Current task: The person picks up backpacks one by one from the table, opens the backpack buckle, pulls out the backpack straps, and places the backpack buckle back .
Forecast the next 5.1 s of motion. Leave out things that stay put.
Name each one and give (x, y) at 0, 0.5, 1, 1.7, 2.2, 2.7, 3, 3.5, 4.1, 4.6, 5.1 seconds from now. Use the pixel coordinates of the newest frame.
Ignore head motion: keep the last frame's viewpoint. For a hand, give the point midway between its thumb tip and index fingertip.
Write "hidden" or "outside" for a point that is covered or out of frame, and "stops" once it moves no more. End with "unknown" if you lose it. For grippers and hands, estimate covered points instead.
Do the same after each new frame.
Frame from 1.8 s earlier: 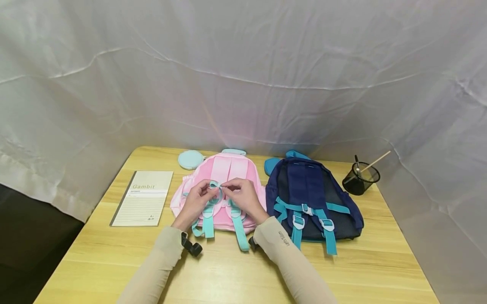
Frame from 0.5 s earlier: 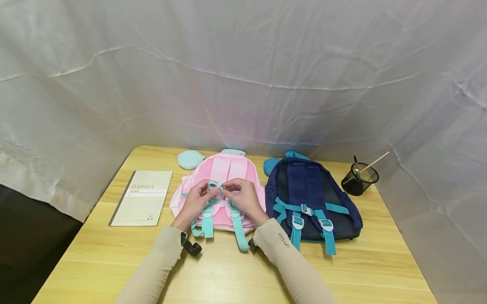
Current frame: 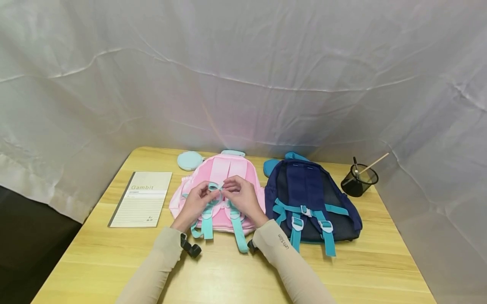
left hand: (220, 191) (222, 193) (224, 196) stops

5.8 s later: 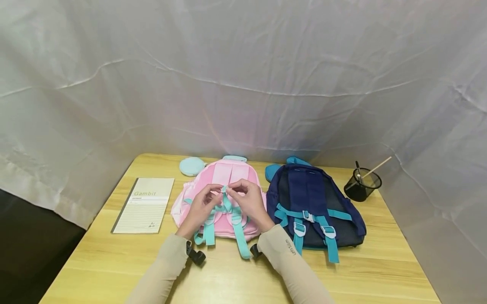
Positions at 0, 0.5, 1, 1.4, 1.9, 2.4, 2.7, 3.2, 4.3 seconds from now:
pink backpack's mint chest strap with white buckle: (225, 194) (225, 194) (225, 192) (226, 193) (227, 195) (230, 194) (233, 195) (235, 196) (237, 198)
left hand: (224, 191) (225, 190) (224, 190) (225, 191) (226, 193) (228, 194) (225, 194) (216, 198) (217, 203)
right hand: (228, 188) (230, 188) (230, 190) (231, 189) (232, 189) (234, 188) (239, 186) (248, 184) (255, 187)

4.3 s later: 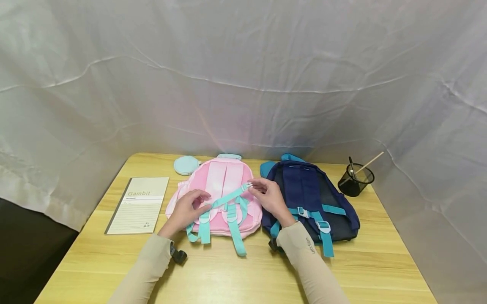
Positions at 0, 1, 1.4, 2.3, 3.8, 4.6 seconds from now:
left hand: (212, 202) (212, 202) (211, 203) (211, 203) (212, 202) (272, 203)
right hand: (250, 185) (252, 189) (253, 191) (252, 192) (251, 190) (296, 192)

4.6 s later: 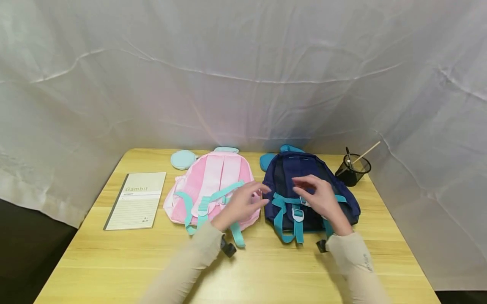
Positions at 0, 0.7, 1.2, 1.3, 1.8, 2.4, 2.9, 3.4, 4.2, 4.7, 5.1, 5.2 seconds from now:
left hand: (270, 195) (304, 202) stops
right hand: (294, 184) (306, 203) (305, 201) (305, 201) (305, 203) stops

